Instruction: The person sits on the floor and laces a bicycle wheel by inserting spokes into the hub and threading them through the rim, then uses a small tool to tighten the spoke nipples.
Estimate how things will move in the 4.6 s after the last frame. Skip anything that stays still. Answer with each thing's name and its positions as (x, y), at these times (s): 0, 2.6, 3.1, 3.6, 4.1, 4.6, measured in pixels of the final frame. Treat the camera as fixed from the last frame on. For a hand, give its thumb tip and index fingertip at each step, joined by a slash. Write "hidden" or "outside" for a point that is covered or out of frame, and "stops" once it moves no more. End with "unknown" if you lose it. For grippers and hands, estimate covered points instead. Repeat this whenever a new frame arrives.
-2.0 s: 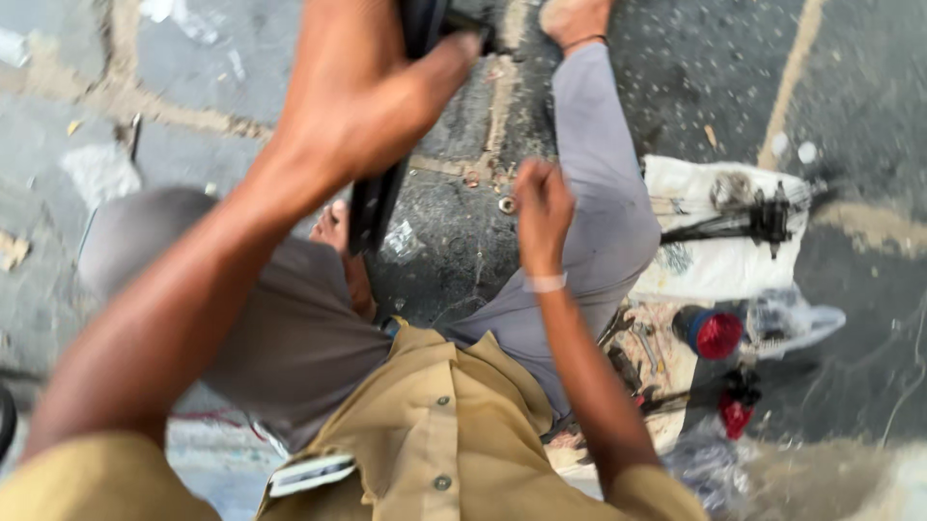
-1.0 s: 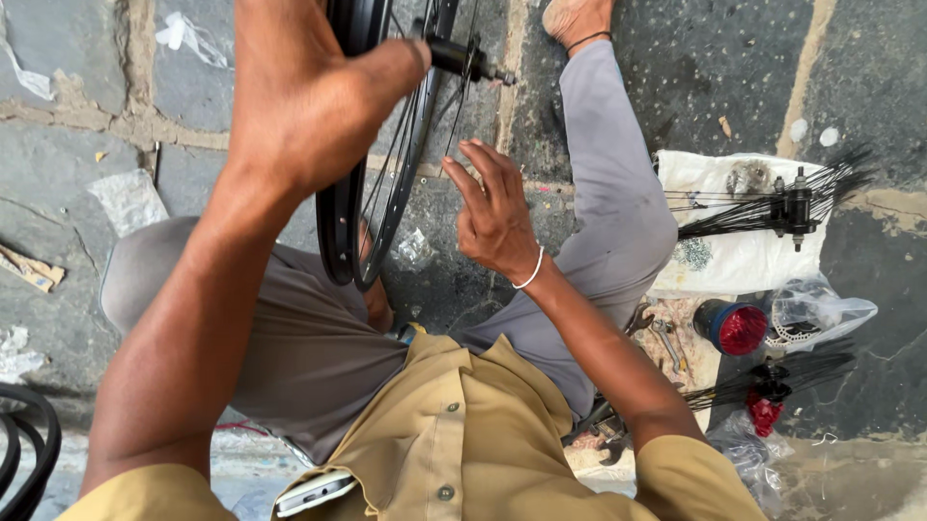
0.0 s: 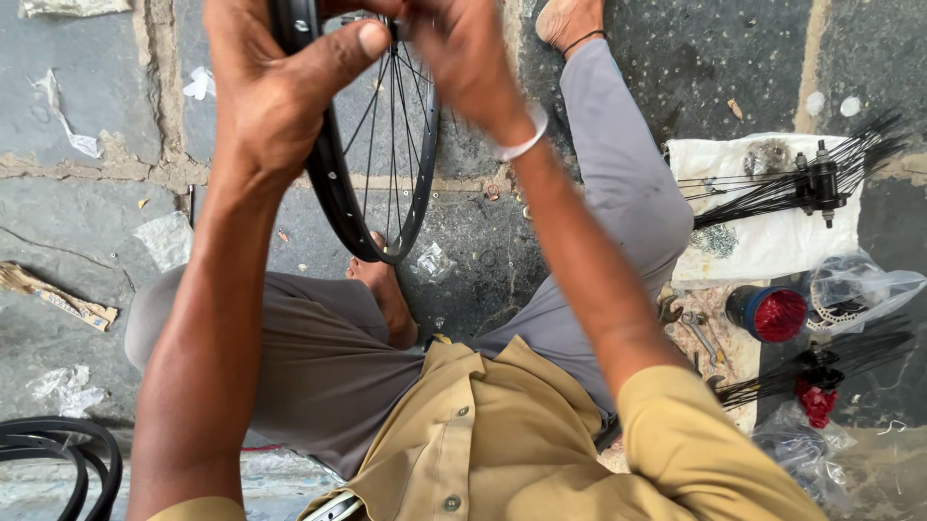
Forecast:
black spoked bicycle wheel: (369, 87) hidden hidden (413, 49) (365, 82) (356, 76)

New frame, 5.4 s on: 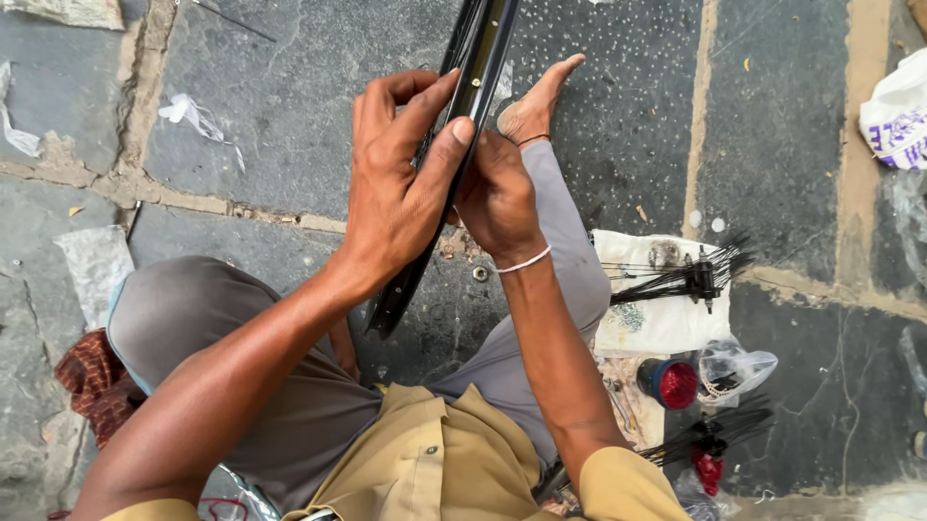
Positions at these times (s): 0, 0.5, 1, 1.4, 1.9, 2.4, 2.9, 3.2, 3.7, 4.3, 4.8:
black spoked bicycle wheel: (449, 137) (450, 141) (444, 151) (461, 140) (466, 159) (470, 175) (486, 156) (473, 166) (437, 171) (434, 167) (445, 176)
left hand: (462, 128)/(454, 76) (468, 130)/(456, 77) (461, 114)/(439, 69) (491, 196)/(456, 148) unknown
right hand: (486, 150)/(454, 140) (486, 131)/(449, 123) (494, 168)/(484, 113) (469, 155)/(466, 147) (656, 270)/(653, 271) (606, 330)/(609, 321) (664, 254)/(659, 262) (608, 172)/(613, 151) (499, 175)/(487, 130) (492, 176)/(508, 171) (463, 213)/(447, 153)

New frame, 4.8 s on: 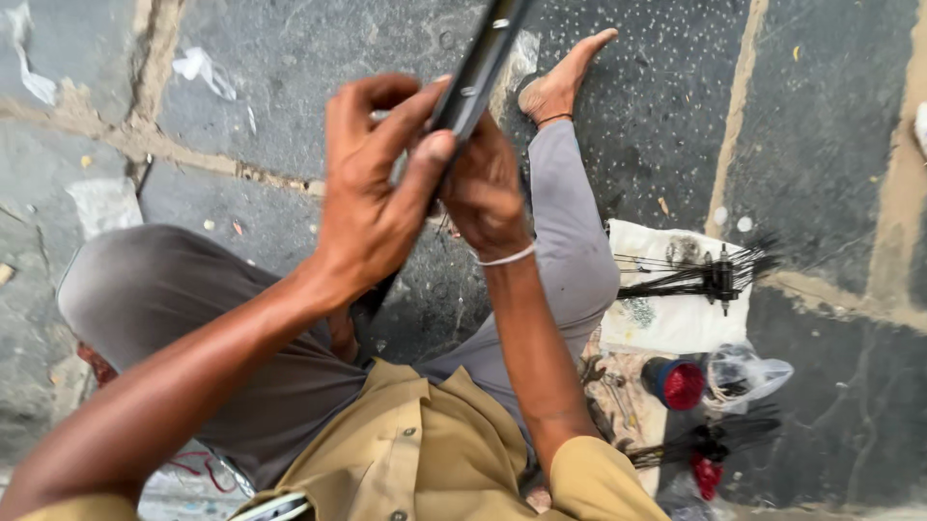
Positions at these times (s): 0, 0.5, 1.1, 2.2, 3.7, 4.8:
black spoked bicycle wheel: (442, 137) (457, 128) (445, 127) (437, 131) hidden (500, 144)
left hand: (444, 147)/(438, 103) (426, 135)/(422, 76) (412, 132)/(412, 72) (469, 178)/(428, 114) unknown
right hand: (461, 183)/(451, 113) (429, 139)/(399, 125) (423, 142)/(395, 120) (464, 193)/(449, 170) (645, 337)/(651, 333) (688, 152)/(672, 147)

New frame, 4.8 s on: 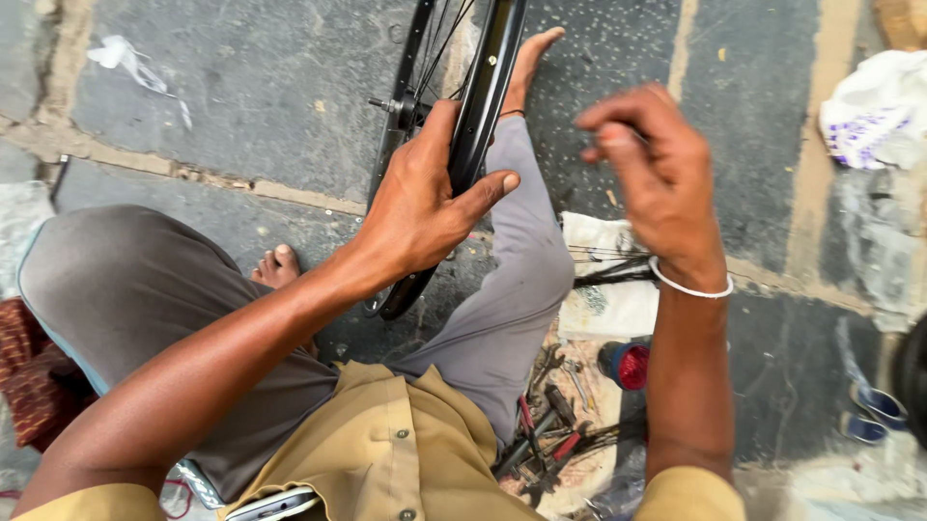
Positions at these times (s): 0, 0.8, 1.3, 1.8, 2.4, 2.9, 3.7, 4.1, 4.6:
black spoked bicycle wheel: (442, 130) (414, 137) (414, 133) (413, 126) (412, 123) (437, 133) (440, 125) (414, 95) (412, 120)
left hand: (510, 180)/(470, 138) (511, 195)/(475, 115) (508, 194)/(477, 121) (492, 177)/(469, 116) (405, 114)/(408, 64) (408, 108)/(409, 69) (395, 120)/(382, 82) (438, 151)/(390, 115) (418, 153)/(387, 106)
right hand: (613, 135)/(600, 131) (478, 143)/(470, 87) (475, 138)/(466, 86) (477, 131)/(478, 92) (423, 117)/(392, 96) (427, 136)/(408, 111) (428, 149)/(430, 91) (411, 138)/(402, 133) (553, 231)/(562, 220)

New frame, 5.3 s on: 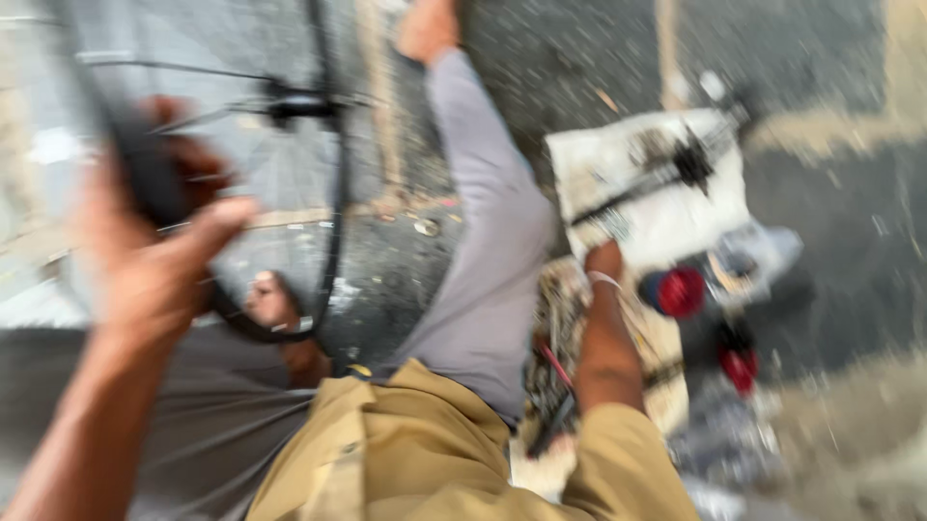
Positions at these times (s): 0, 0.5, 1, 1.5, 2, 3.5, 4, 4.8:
black spoked bicycle wheel: (225, 123) (203, 145) (136, 175) (187, 154) (177, 159) (190, 183) (246, 121) (271, 67)
left hand: (251, 211)/(186, 140) (301, 197)/(235, 128) (284, 203)/(209, 122) (229, 155)/(235, 152) (134, 172)/(99, 96) (147, 171)/(98, 96) (242, 137)/(228, 139) (277, 125)/(233, 62)
right hand: (599, 239)/(602, 243) (383, 78)/(365, 75) (151, 159)/(83, 97) (224, 95)/(223, 62) (223, 131)/(191, 115) (220, 128)/(194, 121) (363, 166)/(360, 166) (309, 142)/(303, 107)

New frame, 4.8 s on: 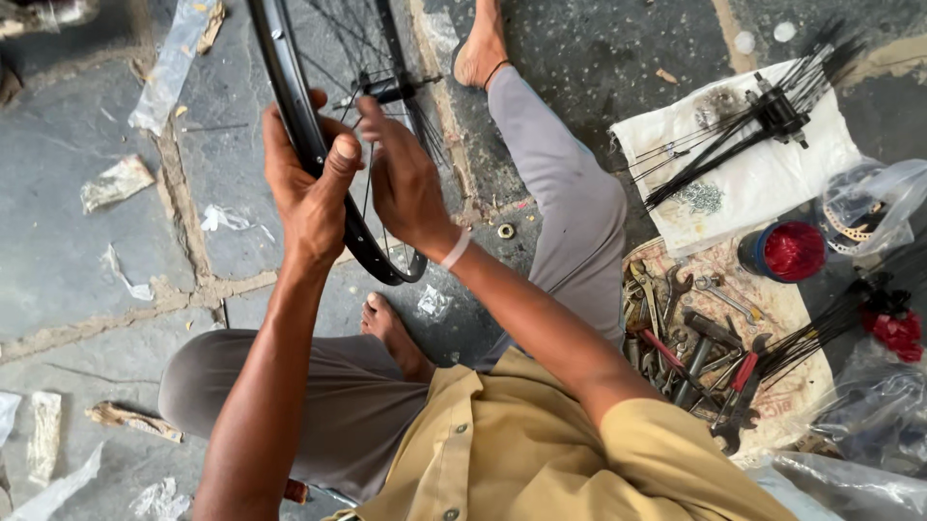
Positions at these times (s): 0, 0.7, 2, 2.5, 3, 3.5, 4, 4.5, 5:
black spoked bicycle wheel: (348, 101) (337, 94) (283, 160) (339, 156) (279, 153) (284, 151) (248, 169) stops
left hand: (353, 144)/(319, 102) (353, 146)/(309, 116) (310, 140)/(264, 131) (343, 201)/(313, 181) (327, 207)/(283, 164) (366, 159)/(312, 141) (356, 161)/(271, 91) (351, 156)/(284, 90) (333, 156)/(285, 104)
right hand: (384, 161)/(377, 132) (398, 131)/(407, 139) (536, 97)/(540, 79) (677, 211)/(683, 206) (654, 185)/(664, 189) (294, 100)/(282, 85) (267, 140)/(223, 111) (261, 153)/(231, 137) (265, 157)/(263, 148)

